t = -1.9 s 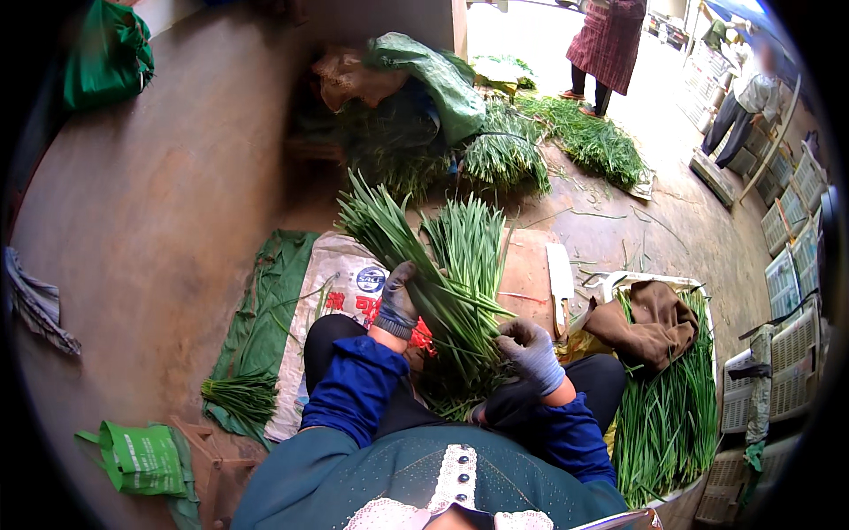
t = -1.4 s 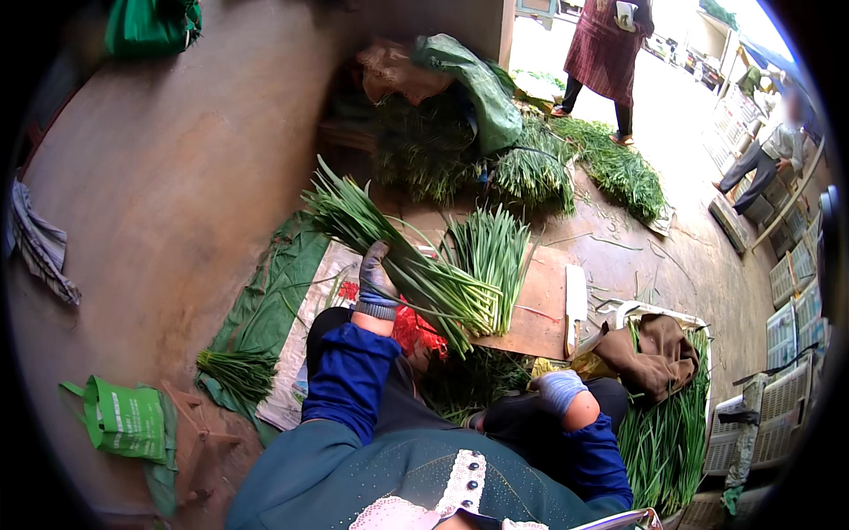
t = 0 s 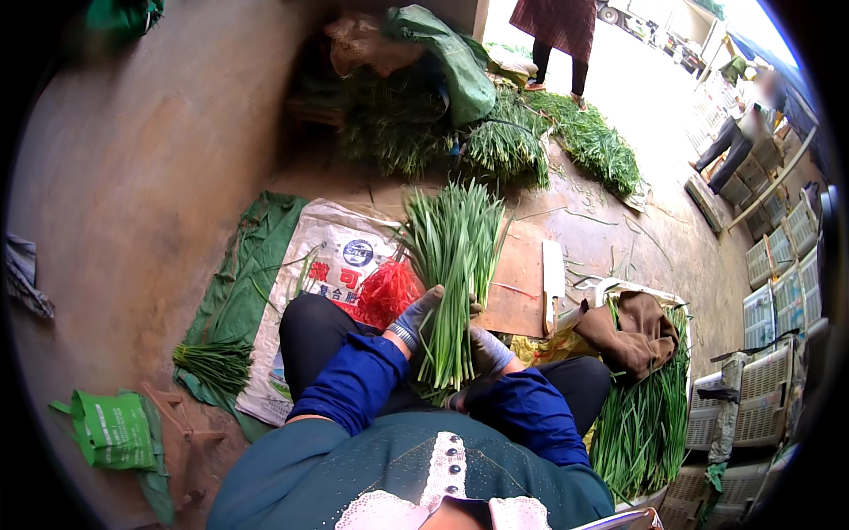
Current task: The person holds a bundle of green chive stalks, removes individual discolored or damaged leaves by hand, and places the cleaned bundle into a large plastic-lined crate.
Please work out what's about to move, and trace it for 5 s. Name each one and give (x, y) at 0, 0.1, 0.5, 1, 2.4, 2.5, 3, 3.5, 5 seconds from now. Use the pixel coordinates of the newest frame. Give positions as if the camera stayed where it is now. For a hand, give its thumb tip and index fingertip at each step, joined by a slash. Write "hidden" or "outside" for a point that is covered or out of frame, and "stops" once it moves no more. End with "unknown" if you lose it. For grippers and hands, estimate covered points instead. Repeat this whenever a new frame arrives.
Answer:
bundle of green chives: (451, 285) (452, 276) (456, 263) (457, 279) (461, 244) (457, 246) (450, 249) (454, 249) (410, 243)
yellow-tipped chive stalk: hidden hidden hidden hidden hidden hidden hidden (493, 217) (579, 314)
left hand: (439, 285)/(472, 296) (440, 286)/(472, 292) (451, 280)/(480, 286) (424, 285)/(487, 282) (470, 285)/(485, 280) (469, 284)/(487, 283) (475, 285)/(487, 277) (478, 288)/(483, 274) (407, 247)/(425, 242)
right hand: (459, 323)/(442, 328) (466, 323)/(456, 323) (462, 334)/(475, 313) (478, 339)/(462, 335) (466, 237)/(482, 233) (468, 240)/(478, 240) (458, 239)/(463, 243) (464, 239)/(470, 245) (649, 309)/(637, 305)

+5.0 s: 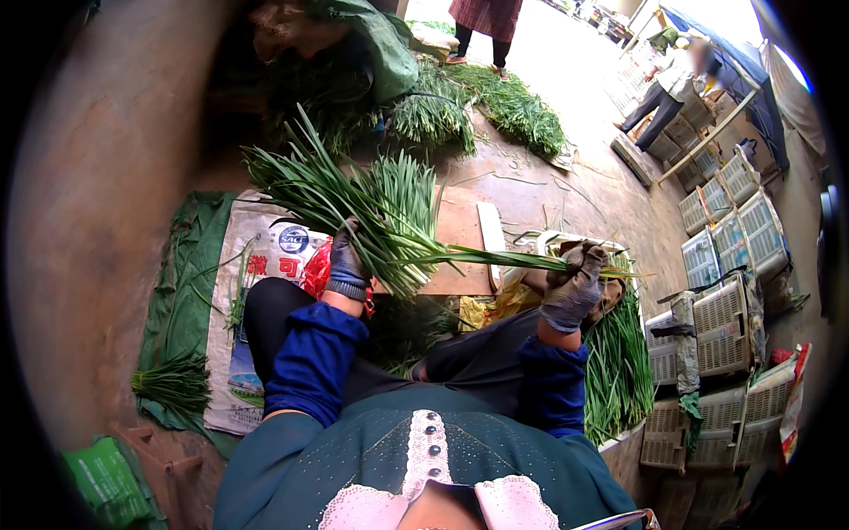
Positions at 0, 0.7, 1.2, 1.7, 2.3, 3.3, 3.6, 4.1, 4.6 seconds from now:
bundle of green chives: (352, 216) (329, 220) (364, 215) (365, 222) (392, 209) (407, 236) (411, 234) (412, 238) (407, 241)
yellow-tipped chive stalk: (531, 261) (413, 337) hidden hidden hidden hidden hidden hidden hidden
left hand: (349, 221)/(367, 213) (315, 216)/(342, 201) (360, 231)/(392, 217) (356, 224)/(380, 205) (403, 243)/(418, 240) (410, 253)/(433, 258) (420, 268)/(428, 268) (406, 261)/(419, 264) (408, 263)/(434, 262)
right hand: (599, 247)/(586, 246) (431, 352)/(427, 335) (428, 268)/(431, 241) (477, 269)/(472, 266) (401, 306)/(410, 268) (433, 287)/(424, 301) (433, 287)/(436, 275) (435, 286)/(431, 283) (427, 295)/(416, 289)

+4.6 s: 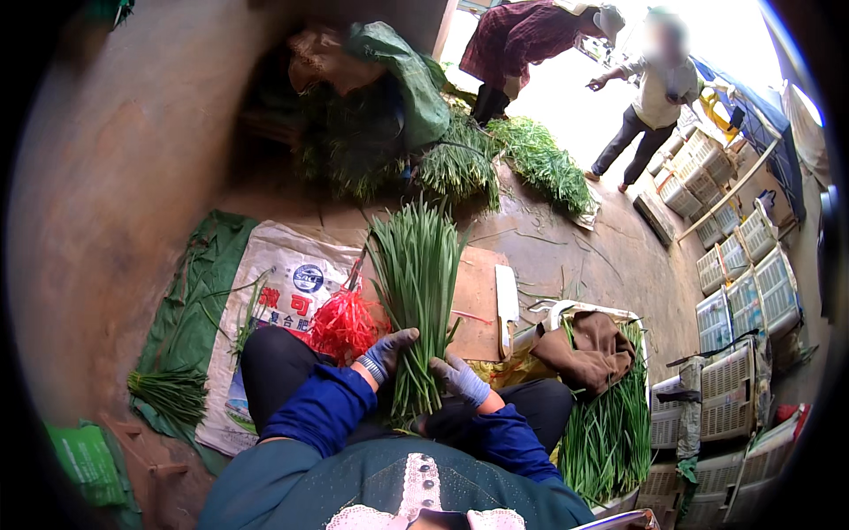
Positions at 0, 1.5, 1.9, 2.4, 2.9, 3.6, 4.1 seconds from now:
left hand: (416, 330)/(442, 328) (417, 355)/(428, 356) (418, 357)/(425, 351) (430, 332)/(434, 334) (408, 321)/(381, 313) (387, 334)/(396, 338) (399, 352)/(424, 354)
right hand: (431, 361)/(422, 352) (493, 308)/(490, 307) (506, 313)/(502, 312) (407, 380)/(430, 346) (413, 354)/(403, 349) (411, 354)/(401, 350) (415, 364)/(395, 366)

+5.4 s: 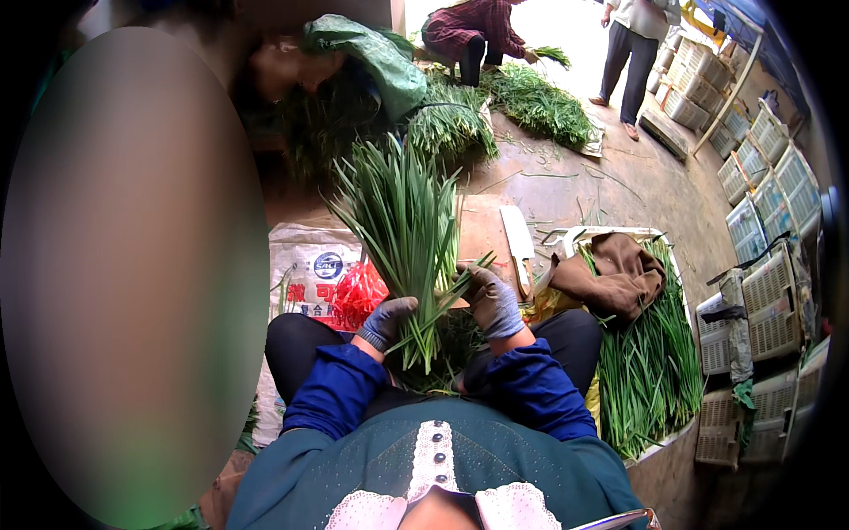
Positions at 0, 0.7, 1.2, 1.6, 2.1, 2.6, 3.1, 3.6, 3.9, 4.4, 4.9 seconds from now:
bundle of green chives: (409, 252) (382, 253) (369, 252) (367, 245) (388, 233) (435, 249) (447, 252) (454, 250) (442, 246) (464, 260) (476, 269)
left hand: (413, 301)/(436, 295) (391, 280)/(415, 272) (376, 274)/(400, 266) (381, 271)/(405, 263) (407, 288)/(426, 279) (442, 300)/(441, 287) (456, 310)/(452, 288) (468, 327)/(472, 307) (464, 319)/(463, 296) (460, 340)/(465, 322) (461, 344)/(465, 325)
right hand: (475, 269)/(464, 265) (504, 265)/(478, 252) (452, 283)/(441, 285) (448, 284)/(446, 274) (512, 280)/(516, 276) (443, 287)/(445, 275) (465, 286)/(468, 273) (478, 281)/(456, 275) (453, 282)/(455, 265) (515, 228)/(513, 207) (509, 241)/(512, 240)

